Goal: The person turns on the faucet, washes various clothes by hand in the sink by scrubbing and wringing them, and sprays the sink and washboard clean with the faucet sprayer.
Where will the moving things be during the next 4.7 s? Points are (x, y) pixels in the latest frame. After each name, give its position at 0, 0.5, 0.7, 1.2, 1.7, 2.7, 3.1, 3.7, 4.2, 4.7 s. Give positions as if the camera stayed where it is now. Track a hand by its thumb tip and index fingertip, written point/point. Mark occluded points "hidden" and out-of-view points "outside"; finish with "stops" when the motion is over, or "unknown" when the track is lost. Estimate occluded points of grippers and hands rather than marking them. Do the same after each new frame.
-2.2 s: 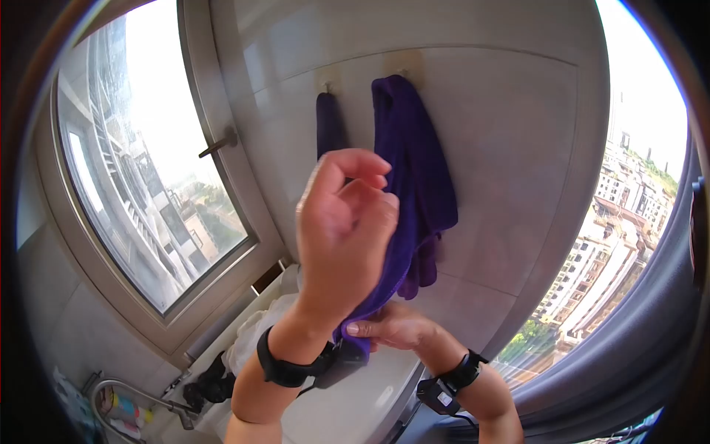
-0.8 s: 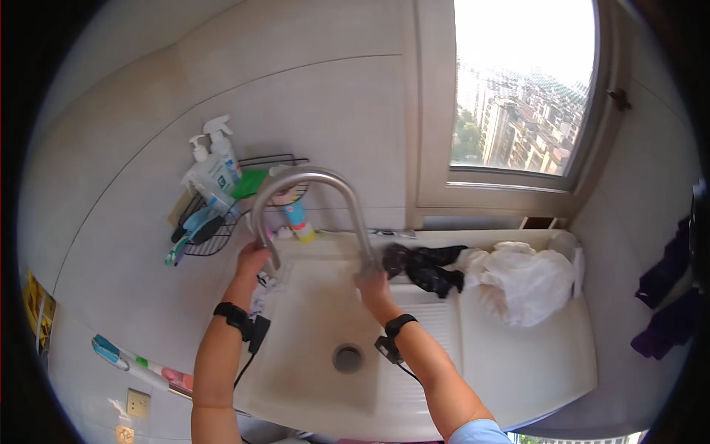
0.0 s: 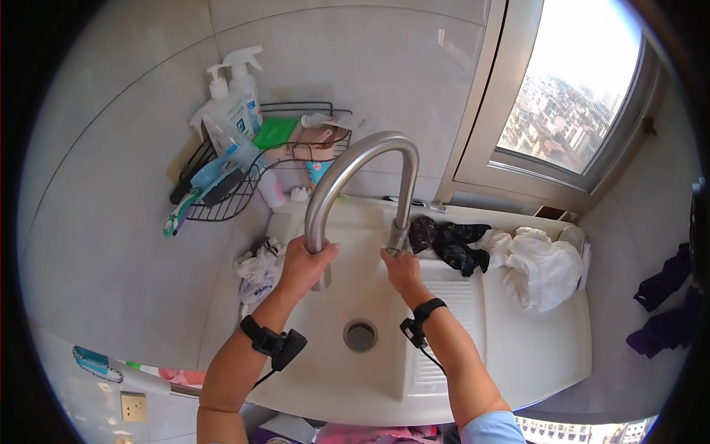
steel gooseneck faucet spout: (366, 148) (363, 137) (363, 137) (363, 137) (363, 137) (363, 137) (363, 137) (361, 149) (361, 149) (349, 126)
steel pull-out sprayer head: (318, 266) (357, 312) (405, 305) (428, 272) (405, 266) (320, 307) (344, 237) (308, 269) (310, 256) (296, 219)
left hand: (336, 247)/(330, 253) (354, 283)/(351, 290) (384, 276)/(383, 285) (398, 255)/(402, 259) (388, 257)/(387, 257) (333, 291)/(332, 293) (348, 231)/(346, 229) (320, 277)/(313, 270) (325, 259)/(315, 239) (307, 217)/(294, 198)
right hand: (392, 263)/(382, 249) (405, 376)/(408, 352) (434, 380)/(444, 358) (436, 299)/(451, 283) (424, 280)/(445, 267) (409, 372)/(402, 362) (419, 338)/(414, 318) (350, 347)/(348, 332) (348, 339)/(353, 320) (372, 277)/(366, 259)

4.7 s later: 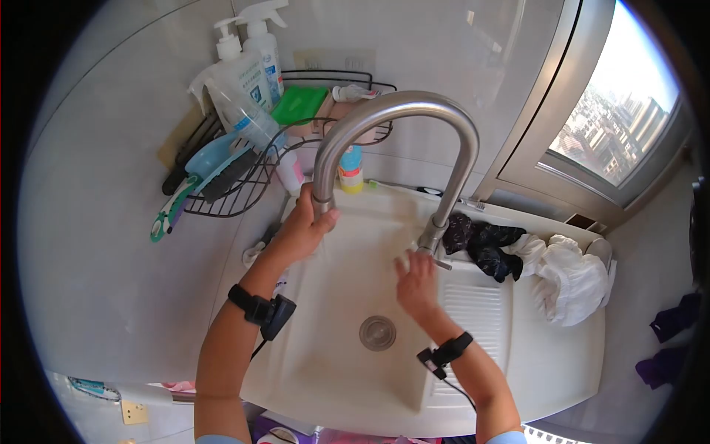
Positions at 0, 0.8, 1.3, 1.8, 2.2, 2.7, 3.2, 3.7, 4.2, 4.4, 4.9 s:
steel gooseneck faucet spout: (394, 104) (409, 107) stops
black underwear: (494, 249) (494, 249) (493, 244) (406, 336) (389, 349) stops
dark patterned garment: (456, 232) (456, 232) (456, 235) (389, 341) (330, 358) (331, 352) stops
white underwear: (530, 253) (530, 253) (530, 253) (530, 253) (509, 267) (349, 308) (373, 260) (372, 320) (372, 284) (368, 299) (366, 315)
left hand: (337, 214)/(321, 187) (300, 244)/(296, 228) (351, 361)/(352, 347) (379, 353)/(376, 334) (340, 356)/(344, 344) (352, 311)/(346, 291) (377, 290)/(376, 278) (377, 314)/(380, 301) (343, 320)/(341, 307) (353, 297)/(351, 278) (360, 298)/(358, 297)
right hand: (402, 281)/(397, 260) (424, 266)/(416, 247) (459, 264)/(469, 228) (433, 335)/(432, 322) (484, 283)/(489, 273) (458, 335)/(461, 316) (484, 314)/(497, 297) (488, 312)/(499, 296) (489, 311)/(499, 295) (488, 308)/(498, 293) (490, 302)/(498, 291)

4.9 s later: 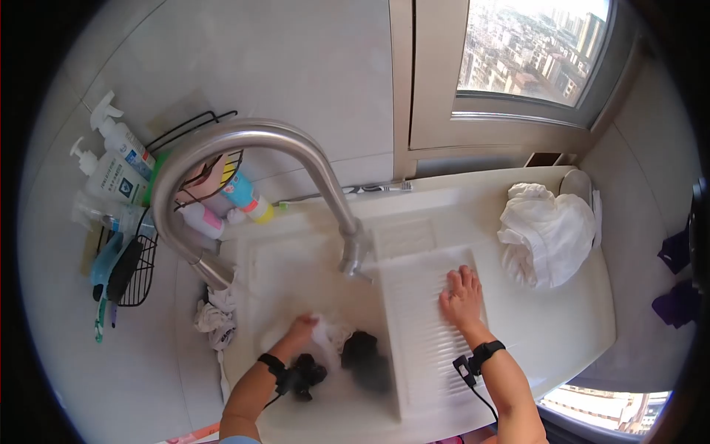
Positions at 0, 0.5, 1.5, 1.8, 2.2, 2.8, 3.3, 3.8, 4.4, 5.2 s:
white underwear: (322, 336) (323, 291) (424, 339) (423, 344) (425, 322) (409, 342) (321, 319) (332, 329) (291, 375) (308, 309)
left hand: (315, 319)/(316, 318) (329, 325)/(322, 305) (391, 335)/(396, 320) (415, 341)/(415, 338) (410, 317)/(411, 307) (391, 326)/(393, 332) (312, 339)/(312, 324) (332, 349)/(325, 341) (269, 387)/(269, 362) (312, 334)/(305, 324)
right hand: (447, 291)/(452, 276) (448, 290)/(453, 275) (440, 306)/(436, 295) (425, 345)/(428, 341) (426, 315)/(432, 301) (417, 321)/(416, 322) (416, 328)/(412, 308) (416, 330)/(412, 310) (335, 346)/(328, 339) (326, 323)/(318, 309)

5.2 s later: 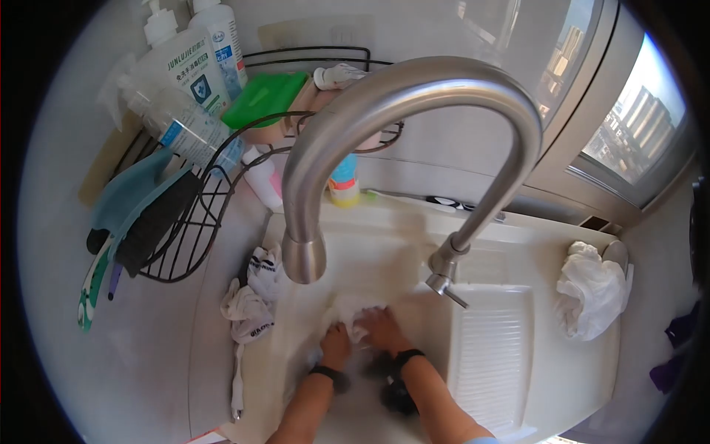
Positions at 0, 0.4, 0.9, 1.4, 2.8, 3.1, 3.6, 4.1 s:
white underwear: (355, 315) (349, 313) (362, 369) (361, 338) (346, 330) (343, 343) (346, 347) (325, 357)
left hand: (345, 342)/(340, 329) (343, 360)/(340, 356) (306, 392)/(310, 385) (326, 382)/(330, 372) (315, 354)/(316, 346) (321, 355)/(311, 348) (322, 341)/(338, 339) (328, 355)/(339, 346)
right hand: (367, 334)/(362, 317) (358, 320)/(352, 304) (418, 321)/(403, 321) (399, 326)/(396, 319) (363, 323)/(370, 303) (353, 340)/(350, 315) (346, 332)/(349, 316) (312, 373)/(321, 366)

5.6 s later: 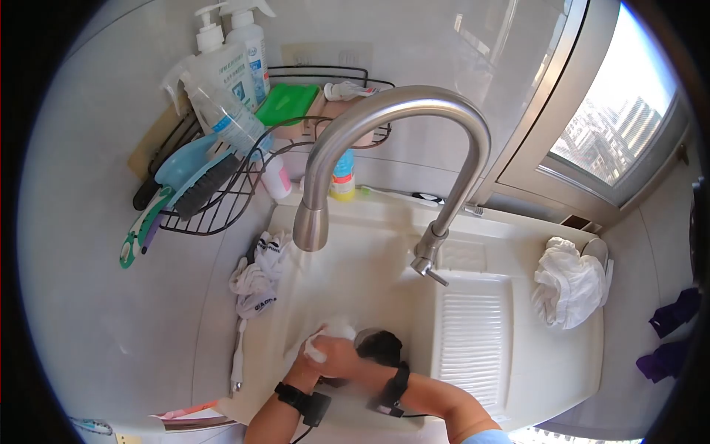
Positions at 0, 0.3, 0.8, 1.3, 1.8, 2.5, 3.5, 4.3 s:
black underwear: (382, 351) (382, 351) (382, 351) (382, 351) (382, 351) (382, 351) (374, 298) (486, 348)
white underwear: (327, 340) (339, 328) (343, 309) (336, 361) (365, 360) (431, 331) (466, 245) (466, 245)
left hand: (316, 333)/(327, 327) (314, 339)/(320, 337) (317, 341)/(319, 346) (318, 334)/(342, 338) (346, 354)/(382, 346) (393, 340)/(385, 316) (353, 318)/(343, 301) (485, 330)/(481, 334)
right hand: (307, 360)/(312, 350) (350, 309)/(361, 293) (348, 309)/(360, 283) (337, 351)/(335, 349) (373, 324)/(356, 335) (442, 317)/(439, 313) (444, 323)/(446, 302) (453, 334)/(451, 310)

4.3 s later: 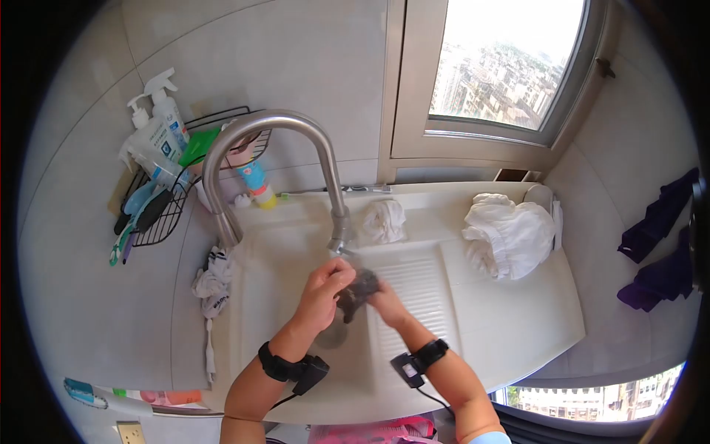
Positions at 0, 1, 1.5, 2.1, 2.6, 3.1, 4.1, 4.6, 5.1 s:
black underwear: (357, 292) (388, 317) (391, 313) (389, 332) (324, 318) (267, 331) (316, 318) (313, 326) (317, 343)
left hand: (348, 275)/(346, 279) (383, 296)/(380, 291) (383, 291)/(382, 292) (386, 318)/(384, 321) (309, 293)/(314, 297) (257, 323)/(268, 308) (270, 327)/(291, 330) (263, 363)/(271, 353) (282, 395)/(283, 385)
right hand: (361, 295)/(359, 275) (390, 287)/(394, 286) (389, 288)/(392, 286) (387, 312)/(387, 320) (344, 318)/(338, 300) (286, 326)/(273, 301) (356, 258)/(340, 263) (380, 318)/(379, 315) (359, 323)/(358, 299)

